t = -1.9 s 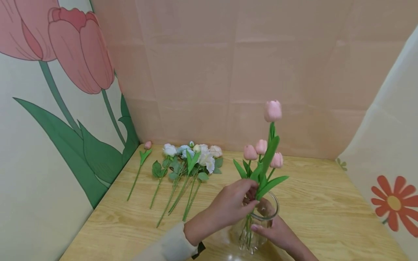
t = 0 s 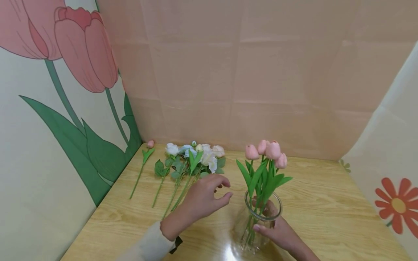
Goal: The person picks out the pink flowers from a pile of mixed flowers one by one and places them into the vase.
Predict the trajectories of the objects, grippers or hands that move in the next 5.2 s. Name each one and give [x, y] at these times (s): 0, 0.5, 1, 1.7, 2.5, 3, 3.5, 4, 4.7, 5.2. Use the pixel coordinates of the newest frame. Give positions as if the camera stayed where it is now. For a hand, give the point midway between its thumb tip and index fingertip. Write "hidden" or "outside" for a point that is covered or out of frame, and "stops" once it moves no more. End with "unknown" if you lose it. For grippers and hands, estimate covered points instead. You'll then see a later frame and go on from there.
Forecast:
left hand: [242, 191] [222, 185] [203, 179] [177, 174] [157, 177] [150, 179] [149, 180] [148, 181] [147, 184] [146, 184]

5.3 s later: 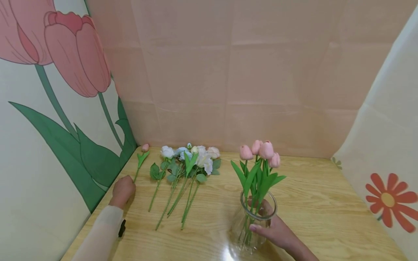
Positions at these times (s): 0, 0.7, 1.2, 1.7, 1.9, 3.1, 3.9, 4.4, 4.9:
pink tulip: [138, 167] [138, 167] [135, 165] [136, 163] [138, 162] [156, 153] [175, 149] [184, 147] [192, 145]
left hand: [142, 187] [143, 186] [141, 185] [143, 183] [145, 182] [165, 175] [182, 173] [192, 174] [202, 175]

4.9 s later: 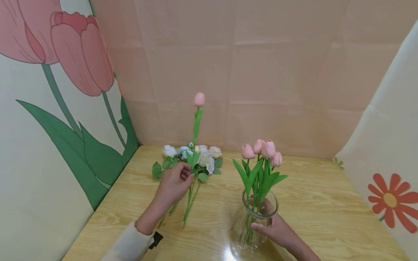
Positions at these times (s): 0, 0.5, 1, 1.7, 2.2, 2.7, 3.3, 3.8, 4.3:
pink tulip: [195, 144] [210, 145] [224, 144] [240, 140] [245, 139] [255, 146] [259, 155] [261, 161] [256, 187]
left hand: [204, 173] [219, 175] [235, 175] [251, 171] [259, 170] [263, 177] [265, 183] [266, 188] [265, 192]

